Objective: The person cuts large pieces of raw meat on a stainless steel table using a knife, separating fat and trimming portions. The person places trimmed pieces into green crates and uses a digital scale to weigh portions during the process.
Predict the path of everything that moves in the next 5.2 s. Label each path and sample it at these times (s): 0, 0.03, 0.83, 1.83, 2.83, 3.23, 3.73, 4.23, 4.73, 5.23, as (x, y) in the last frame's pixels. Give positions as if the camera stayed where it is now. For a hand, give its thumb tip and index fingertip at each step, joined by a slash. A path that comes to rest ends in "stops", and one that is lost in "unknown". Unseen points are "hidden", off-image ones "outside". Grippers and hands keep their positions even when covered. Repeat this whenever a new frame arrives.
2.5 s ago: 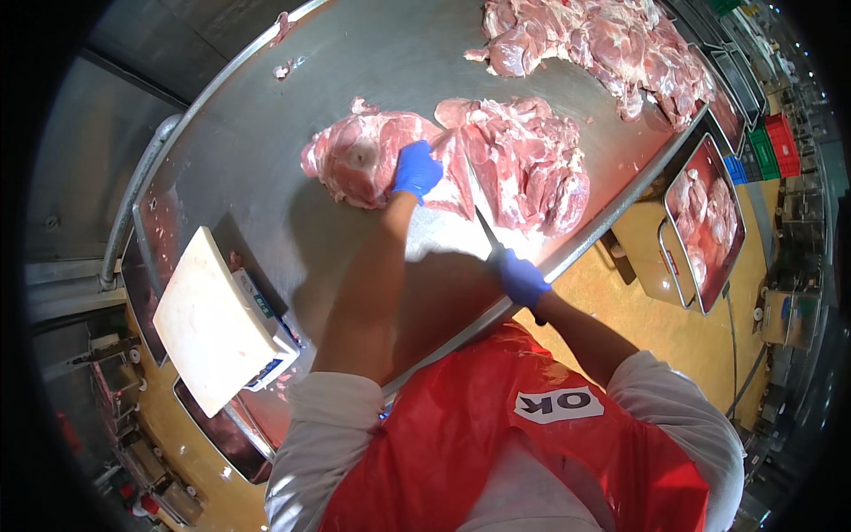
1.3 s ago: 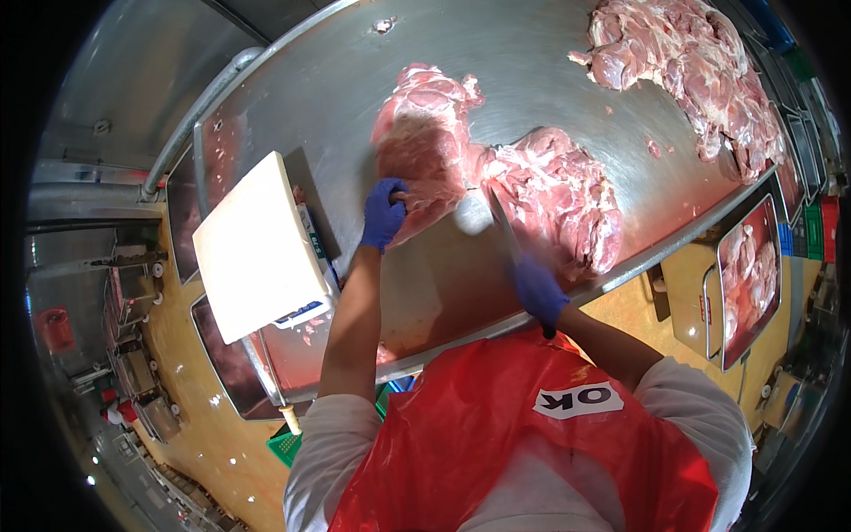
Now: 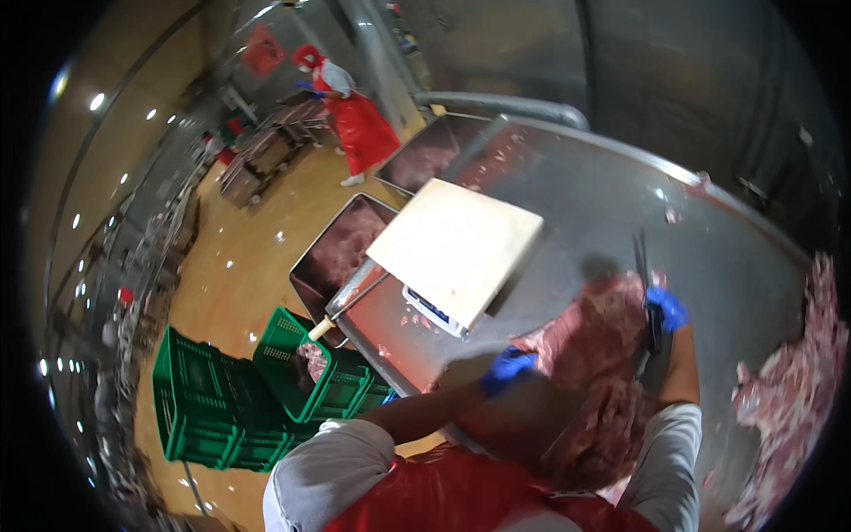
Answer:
long knife with black handle: (650, 299) (638, 289) (581, 376) (398, 211) (537, 353) (531, 357) (477, 300) (443, 288) (429, 286) (437, 250)
large cut of raw meat: (592, 330) (584, 326) (550, 378) (386, 227) (410, 240) (422, 242) (430, 237) (413, 242) (386, 240) (358, 232)
left hand: (532, 355)/(535, 355) (533, 352)/(537, 352) (555, 358)/(568, 351) (428, 245)/(440, 240) (429, 230)/(438, 210) (412, 245)/(434, 198) (413, 216)/(420, 204) (416, 210)/(420, 197) (416, 215)/(419, 215) (452, 226)/(447, 224)
right hand: (648, 283)/(643, 276) (643, 284)/(638, 273) (579, 378)/(588, 386) (396, 220)/(408, 213) (519, 362)/(518, 367) (520, 365)/(517, 370) (477, 298)/(474, 304) (435, 268)/(437, 266) (422, 274)/(429, 269) (422, 264)/(422, 268)

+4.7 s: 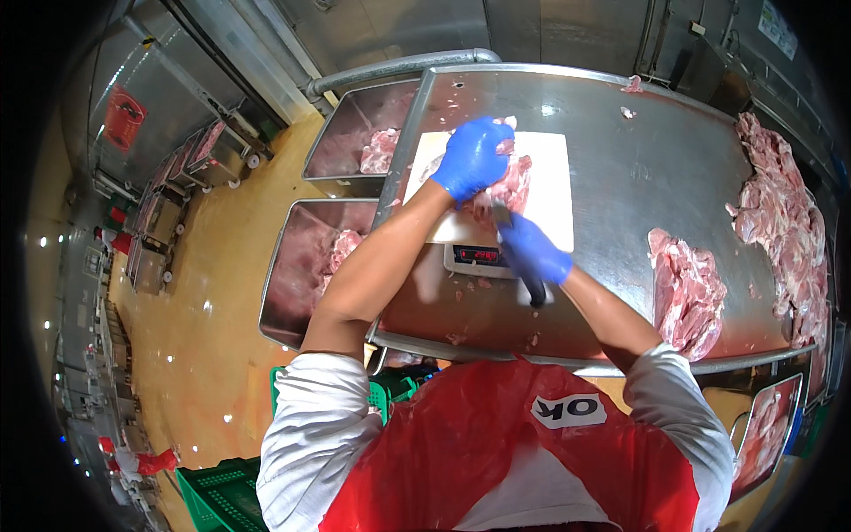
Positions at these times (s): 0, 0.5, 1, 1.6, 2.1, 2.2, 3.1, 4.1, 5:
long knife with black handle: (507, 229) (512, 184) (557, 235) (599, 290) (601, 290) (606, 292) (572, 167) (484, 183) (488, 195)
large cut of raw meat: (484, 180) (457, 176) (451, 175) (451, 175) (451, 175) (448, 163) (493, 166) (494, 169) (498, 172)
long fatty meat trimming: hidden (546, 131) (552, 134) (430, 135) (358, 140) (379, 148) stops
left hand: (502, 145)/(504, 144) (557, 143)/(553, 142) (613, 150)/(613, 142) (398, 137)/(407, 97) (418, 122)/(414, 122) (430, 125)/(432, 129) (491, 164)/(489, 137) (515, 147)/(517, 138) (503, 146)/(509, 144)
right hand: (499, 217)/(493, 212) (498, 204)/(493, 212) (479, 286)/(476, 265) (592, 298)/(591, 307) (594, 299)/(590, 309) (600, 304)/(596, 314) (567, 181)/(561, 185) (501, 198)/(503, 190) (502, 205)/(504, 200)

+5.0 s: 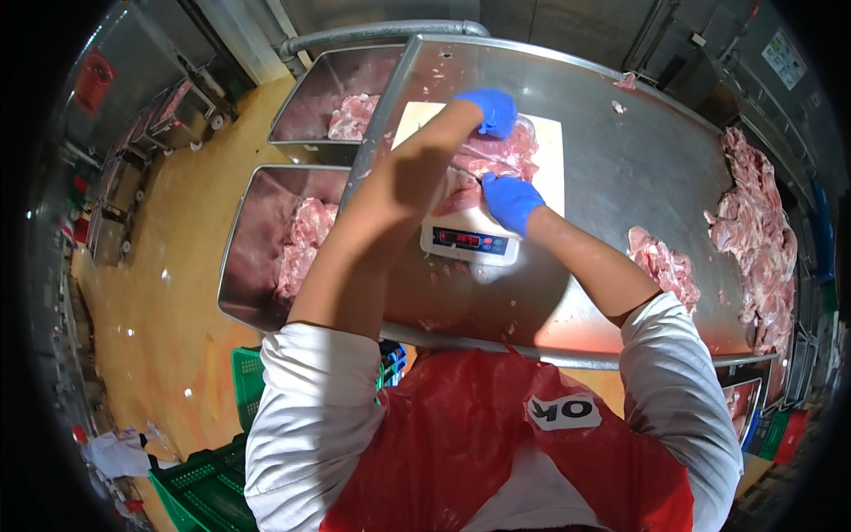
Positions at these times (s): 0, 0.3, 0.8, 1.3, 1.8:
long knife with black handle: (476, 178) (559, 236) (552, 230) (487, 195) (593, 230)
small triangular meat trimming: hidden (483, 220) (483, 220) (476, 211) (365, 181)
left hand: (498, 128)/(503, 127) (500, 135)/(504, 134) (495, 119)/(490, 108) (492, 239)/(494, 220) (372, 189)/(360, 168)
right hand: (490, 191)/(493, 185) (575, 242)/(572, 238) (569, 240)/(568, 233) (509, 204)/(512, 197) (603, 244)/(607, 240)

